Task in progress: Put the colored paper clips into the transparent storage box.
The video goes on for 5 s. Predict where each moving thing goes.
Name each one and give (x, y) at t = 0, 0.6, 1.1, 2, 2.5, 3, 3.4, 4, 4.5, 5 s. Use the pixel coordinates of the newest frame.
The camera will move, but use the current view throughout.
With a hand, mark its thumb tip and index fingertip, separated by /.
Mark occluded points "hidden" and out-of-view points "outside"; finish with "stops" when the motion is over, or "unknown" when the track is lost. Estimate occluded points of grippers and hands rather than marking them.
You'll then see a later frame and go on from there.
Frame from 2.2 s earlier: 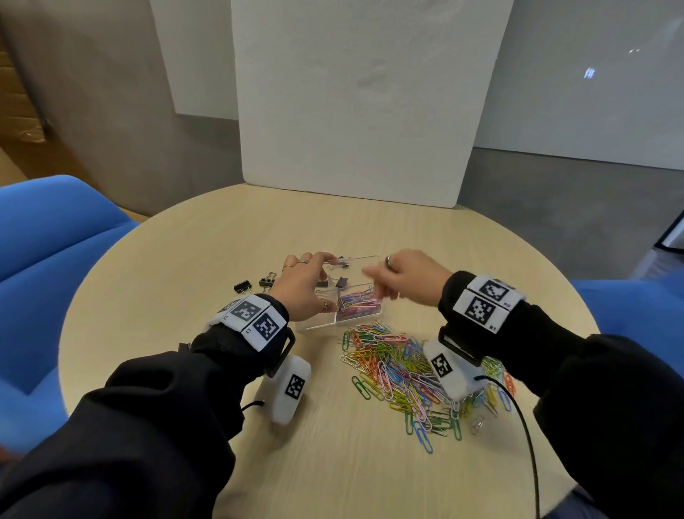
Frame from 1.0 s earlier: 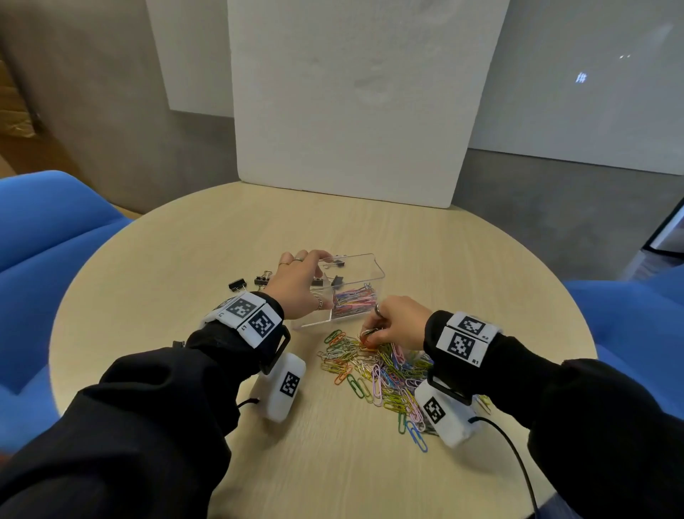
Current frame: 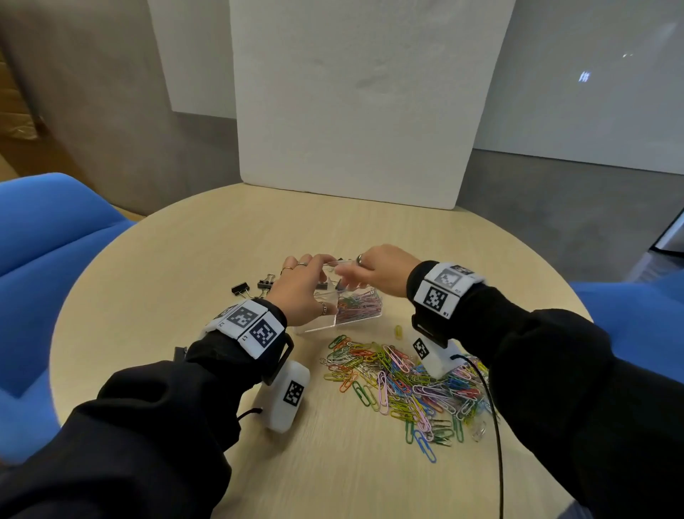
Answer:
bunch of colored paper clips: hidden hidden hidden hidden (405, 340) (383, 256) (358, 284) hidden hidden hidden
right hand: (335, 264)/(350, 290) (381, 256)/(378, 269) (481, 345)/(496, 339) (413, 370)/(421, 346) (409, 352)/(406, 333) (387, 264)/(383, 251) (366, 274)/(354, 272) (340, 278)/(372, 300) (330, 263)/(351, 290) (348, 250)/(358, 284)

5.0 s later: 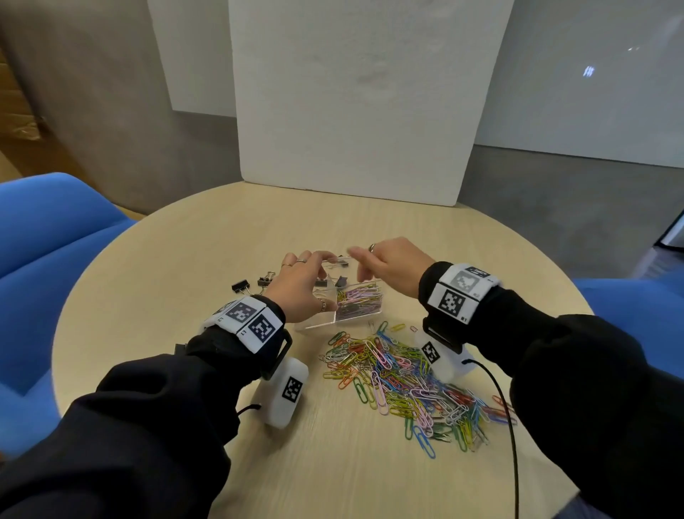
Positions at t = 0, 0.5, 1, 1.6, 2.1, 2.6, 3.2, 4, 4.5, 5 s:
bunch of colored paper clips: hidden hidden hidden (376, 348) (383, 286) (358, 272) hidden hidden hidden hidden
right hand: (347, 246)/(357, 281) (374, 316)/(379, 329) (389, 322)/(396, 323) (368, 365)/(365, 343) (376, 293)/(371, 289) (356, 275)/(346, 266) (339, 258)/(354, 286) (390, 301)/(411, 321) (386, 348)/(398, 338) (381, 377)/(379, 353)

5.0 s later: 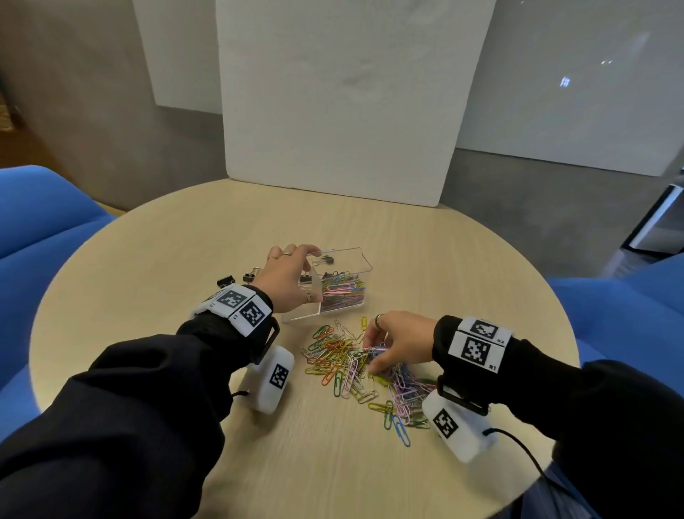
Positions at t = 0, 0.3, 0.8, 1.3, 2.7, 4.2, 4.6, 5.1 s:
bunch of colored paper clips: (377, 352) (378, 329) (357, 237) (341, 280) hidden hidden hidden hidden
bunch of colored paper clips: hidden hidden hidden hidden hidden (349, 369) (358, 339) (341, 247)
right hand: (364, 368)/(363, 346) (369, 345)/(368, 328) (342, 249)/(341, 234) (331, 249)/(347, 268) (323, 258)/(351, 284) (346, 382)/(333, 361) (347, 346)/(341, 338) (334, 247)/(331, 242)

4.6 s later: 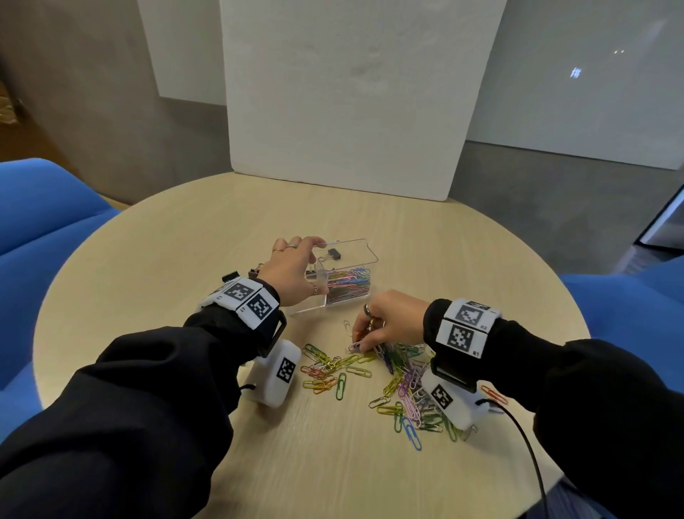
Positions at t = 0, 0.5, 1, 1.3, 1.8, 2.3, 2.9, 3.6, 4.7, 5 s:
bunch of colored paper clips: (367, 338) (349, 242) hidden hidden hidden hidden hidden hidden hidden hidden
bunch of colored paper clips: hidden hidden hidden hidden hidden hidden hidden hidden (367, 339) (365, 283)
right hand: (355, 345)/(349, 336) (342, 243)/(339, 237) (335, 251)/(364, 270) (342, 237)/(347, 263) (341, 230)/(346, 263) (311, 371)/(310, 352) (336, 389)/(324, 377) (362, 326)/(362, 321) (358, 346)/(353, 342) (358, 285)/(354, 283)

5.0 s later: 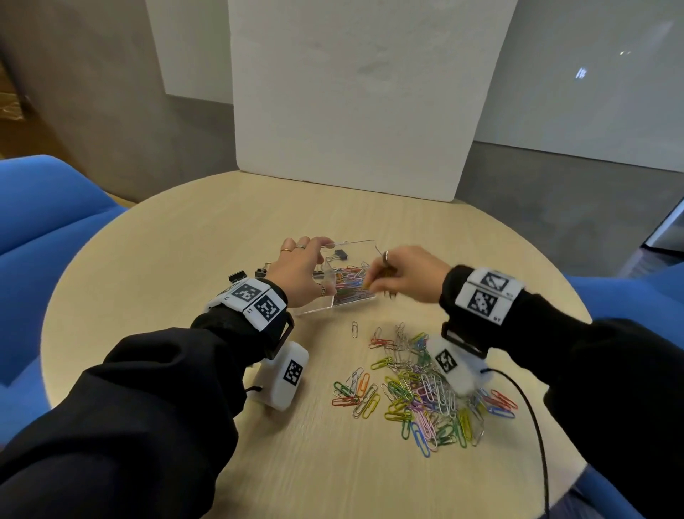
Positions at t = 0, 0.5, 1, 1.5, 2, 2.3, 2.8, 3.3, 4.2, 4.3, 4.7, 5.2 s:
pile of colored paper clips: (420, 390) (420, 390) (420, 390) (420, 390) (420, 390) (434, 394) (448, 398) (410, 368) (399, 365) stops
bunch of colored paper clips: (374, 285) (356, 268) hidden hidden hidden hidden hidden hidden hidden hidden hidden hidden
bunch of colored paper clips: hidden hidden hidden hidden hidden hidden hidden hidden (416, 330) (415, 327) (398, 254) (353, 273)
left hand: (335, 284)/(332, 240) (335, 283)/(333, 240) (336, 284)/(332, 240) (338, 286)/(332, 241) (384, 354)/(363, 332) (375, 392)/(376, 370) (461, 456)/(426, 403) (401, 330)/(397, 311) (343, 293)/(340, 248) stops
right hand: (367, 286)/(362, 284) (354, 260)/(352, 253) (355, 245)/(354, 254) (444, 368)/(436, 344) (510, 358)/(519, 356) (450, 365)/(459, 368) (493, 449)/(477, 401) (426, 347)/(437, 331) (403, 342)/(406, 324) (405, 339)/(406, 327) (385, 259)/(384, 255) (361, 268)/(345, 258)

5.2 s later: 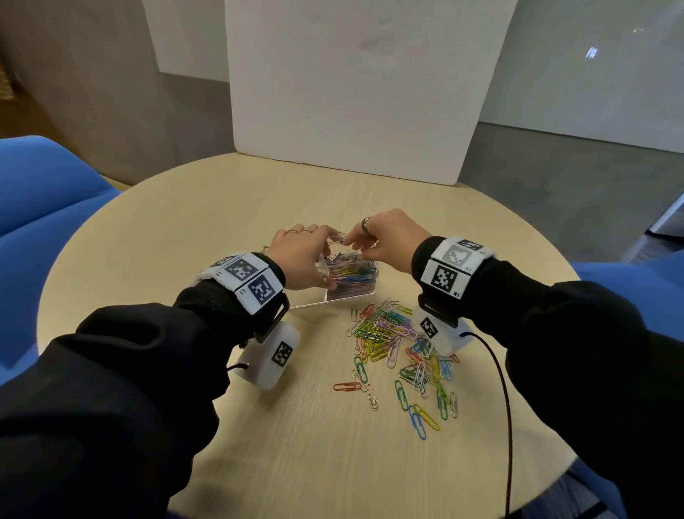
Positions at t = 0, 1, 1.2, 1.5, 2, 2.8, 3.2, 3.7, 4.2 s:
bunch of colored paper clips: hidden hidden hidden hidden (382, 323) (377, 324) (376, 239) (348, 253) hidden
right hand: (361, 251)/(345, 241) (352, 235)/(361, 259) (361, 269)/(364, 290) (380, 323)/(367, 313) (367, 338)/(369, 322) (373, 329)/(369, 320) (361, 236)/(357, 232) (344, 249)/(337, 237) (358, 250)/(361, 259)

